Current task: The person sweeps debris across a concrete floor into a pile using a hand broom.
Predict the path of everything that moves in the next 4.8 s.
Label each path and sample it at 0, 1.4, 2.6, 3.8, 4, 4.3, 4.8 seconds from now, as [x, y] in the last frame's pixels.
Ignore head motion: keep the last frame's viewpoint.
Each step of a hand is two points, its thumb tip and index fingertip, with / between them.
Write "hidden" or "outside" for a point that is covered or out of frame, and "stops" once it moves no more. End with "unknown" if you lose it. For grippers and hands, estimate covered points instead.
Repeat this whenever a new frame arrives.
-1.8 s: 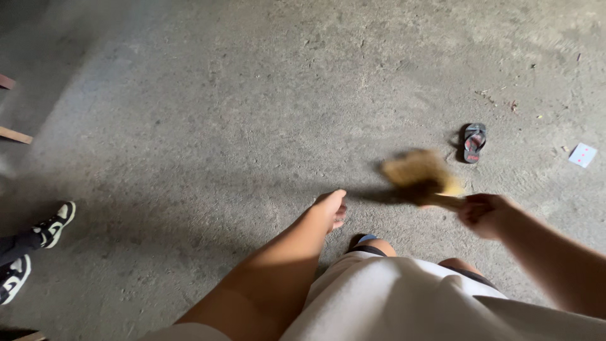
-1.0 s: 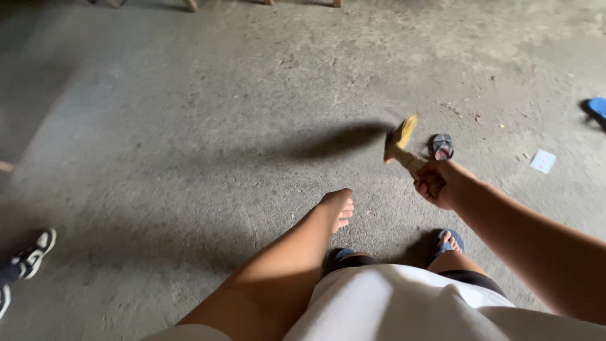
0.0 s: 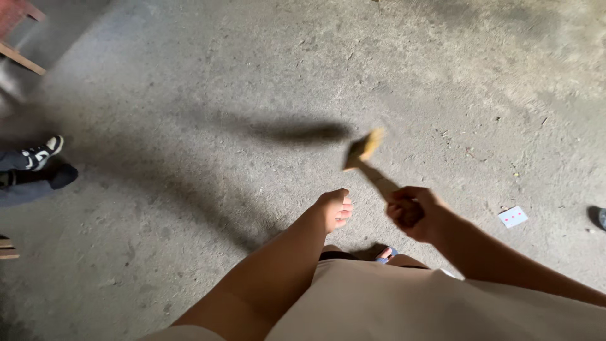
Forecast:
yellow straw hand broom: [365, 165] [233, 172] [221, 184] [297, 147] [369, 153] [395, 129] [339, 135]
left hand: [347, 192]/[352, 203] [222, 182]/[231, 192] [232, 188]/[236, 195] [251, 157]/[240, 160] [267, 160]/[263, 164] [297, 147]/[302, 156] [309, 131]/[311, 140]
right hand: [402, 194]/[399, 201] [260, 183]/[259, 190] [253, 197]/[255, 201] [328, 156]/[324, 162] [387, 161]/[390, 165] [392, 153]/[399, 157] [378, 150]/[373, 156]

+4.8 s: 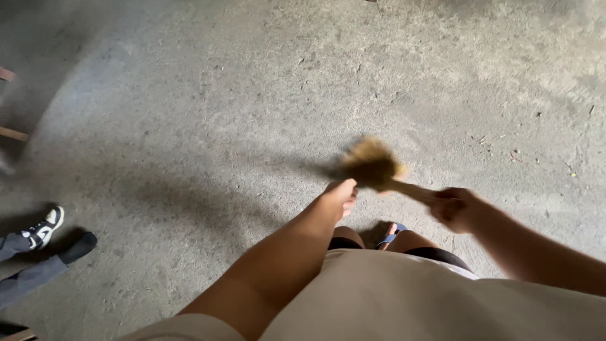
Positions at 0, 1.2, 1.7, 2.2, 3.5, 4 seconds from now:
yellow straw hand broom: [386, 180] [211, 233] [374, 177] [222, 182] [440, 137] [485, 91]
left hand: [355, 184]/[357, 193] [224, 225]/[230, 230] [220, 216]/[227, 221] [258, 183]/[264, 191] [375, 128]/[376, 140] [405, 121]/[407, 133]
right hand: [438, 194]/[433, 200] [234, 231]/[234, 240] [347, 187]/[342, 192] [258, 188]/[259, 196] [483, 148]/[472, 156] [493, 132]/[493, 136]

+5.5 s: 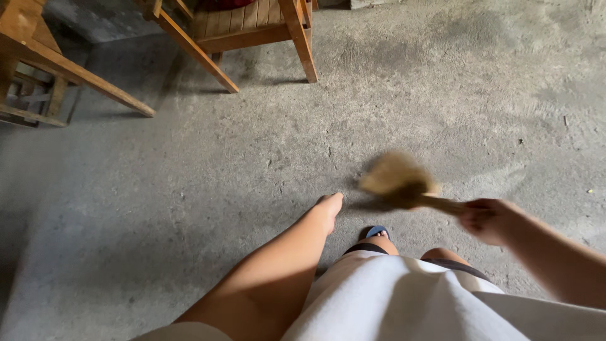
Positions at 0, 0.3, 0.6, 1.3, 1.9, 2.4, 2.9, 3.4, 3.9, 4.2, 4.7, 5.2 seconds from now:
yellow straw hand broom: [415, 192] [513, 168] [390, 149] [566, 132] [439, 138] outside [449, 121] [577, 17] [420, 32] outside outside outside
left hand: [344, 194]/[339, 199] [360, 190]/[357, 198] [376, 186]/[376, 192] [409, 163]/[403, 172] [457, 143]/[449, 154] [458, 133]/[452, 144] [491, 103]/[488, 115] [459, 76]/[462, 89] [420, 24]/[416, 42] [420, 8]/[413, 27] outside/[439, 9] outside
right hand: [469, 205]/[465, 207] [507, 186]/[509, 187] [428, 192]/[428, 198] [554, 155]/[562, 159] [503, 158]/[507, 163] outside [522, 132]/[522, 137] [568, 46]/[568, 50] [473, 41]/[476, 47] [570, 7]/[567, 14] outside outside

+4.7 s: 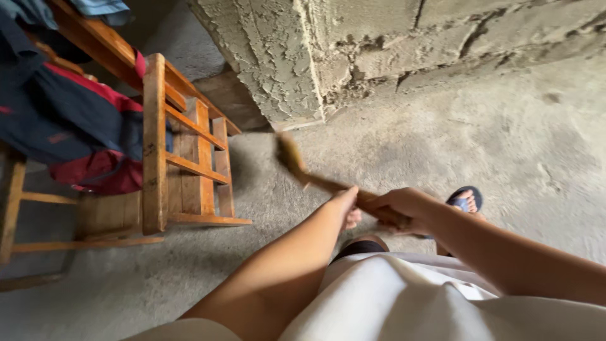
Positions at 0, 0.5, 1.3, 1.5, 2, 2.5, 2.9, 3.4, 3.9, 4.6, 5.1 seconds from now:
yellow straw hand broom: [317, 180] [374, 158] [597, 71] [514, 78] outside [530, 32] outside outside outside outside outside
left hand: [355, 189]/[356, 198] [368, 168]/[369, 176] [490, 116]/[483, 127] [519, 108]/[509, 122] [505, 95]/[494, 108] [532, 89]/[516, 100] [564, 55]/[539, 69] outside outside outside outside
right hand: [373, 203]/[375, 211] [421, 163]/[428, 168] [584, 105]/outside [581, 117]/[583, 124] outside outside outside outside outside outside outside

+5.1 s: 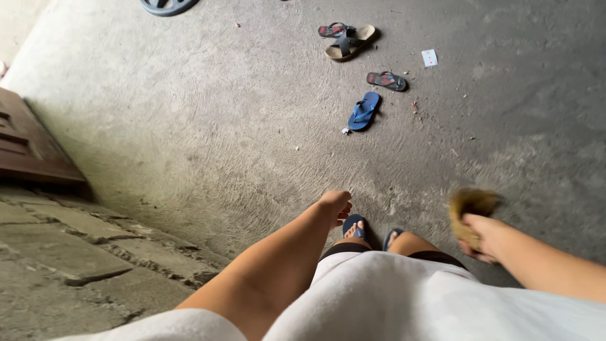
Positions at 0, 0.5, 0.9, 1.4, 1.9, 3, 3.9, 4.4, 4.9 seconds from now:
yellow straw hand broom: [469, 216] [358, 158] [518, 204] [360, 175] [499, 184] [427, 89] [414, 25] [357, 50] outside
blue flip-flop: [364, 111] [364, 111] [364, 111] [364, 111] [364, 111] [362, 109] [197, 89] stops
small black and red flip-flop: [386, 81] [386, 81] [386, 81] [386, 81] [386, 81] [386, 81] [386, 81] [347, 72] [244, 57]
small crumpled paper ball: [346, 131] [346, 131] [346, 131] [340, 127] [291, 112] stops
left hand: [350, 198]/[352, 206] [360, 193]/[359, 200] [373, 191]/[372, 199] [348, 193]/[349, 199] [364, 184]/[366, 190] [376, 125]/[380, 131] [338, 61]/[343, 68] [324, 69]/[327, 75] [324, 55]/[327, 59]
right hand: [460, 219]/[459, 230] [410, 195]/[410, 210] [517, 230]/[517, 240] [398, 204]/[408, 213] [503, 211]/[508, 221] [448, 101]/[454, 111] [428, 49]/[437, 58] [379, 65]/[391, 71] [371, 10]/[373, 10]

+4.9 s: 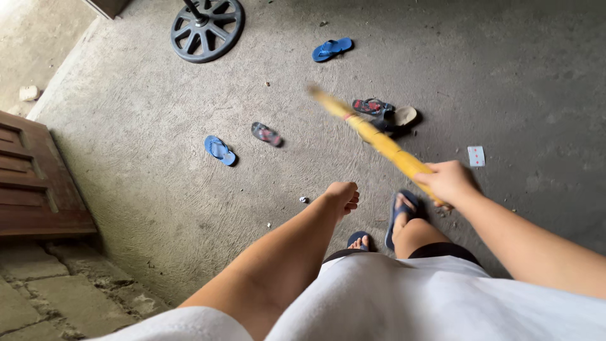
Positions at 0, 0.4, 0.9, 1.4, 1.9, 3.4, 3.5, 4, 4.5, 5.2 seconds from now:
yellow straw hand broom: [371, 134] [460, 109] [321, 119] [328, 150] [422, 225] [503, 319] [557, 328] outside [547, 296] [508, 288]
small black and red flip-flop: [267, 134] [226, 139] stops
small black and red flip-flop: [372, 106] [372, 106] [303, 87] [248, 76] stops
tan sandal with black cross straps: [393, 119] [393, 119] [298, 143] [252, 141] stops
left hand: [354, 189]/[357, 196] [363, 162]/[369, 167] [333, 174]/[340, 177] [335, 184]/[340, 189] [384, 241]/[388, 247] [443, 312]/[444, 313] [459, 305]/[459, 305] [442, 292]/[442, 293] [457, 286]/[458, 289] [456, 285]/[458, 287]
right hand: [417, 177]/[418, 168] [480, 125]/[485, 131] [366, 119]/[370, 119] [371, 164]/[375, 164] [467, 271]/[469, 271] outside outside outside outside outside

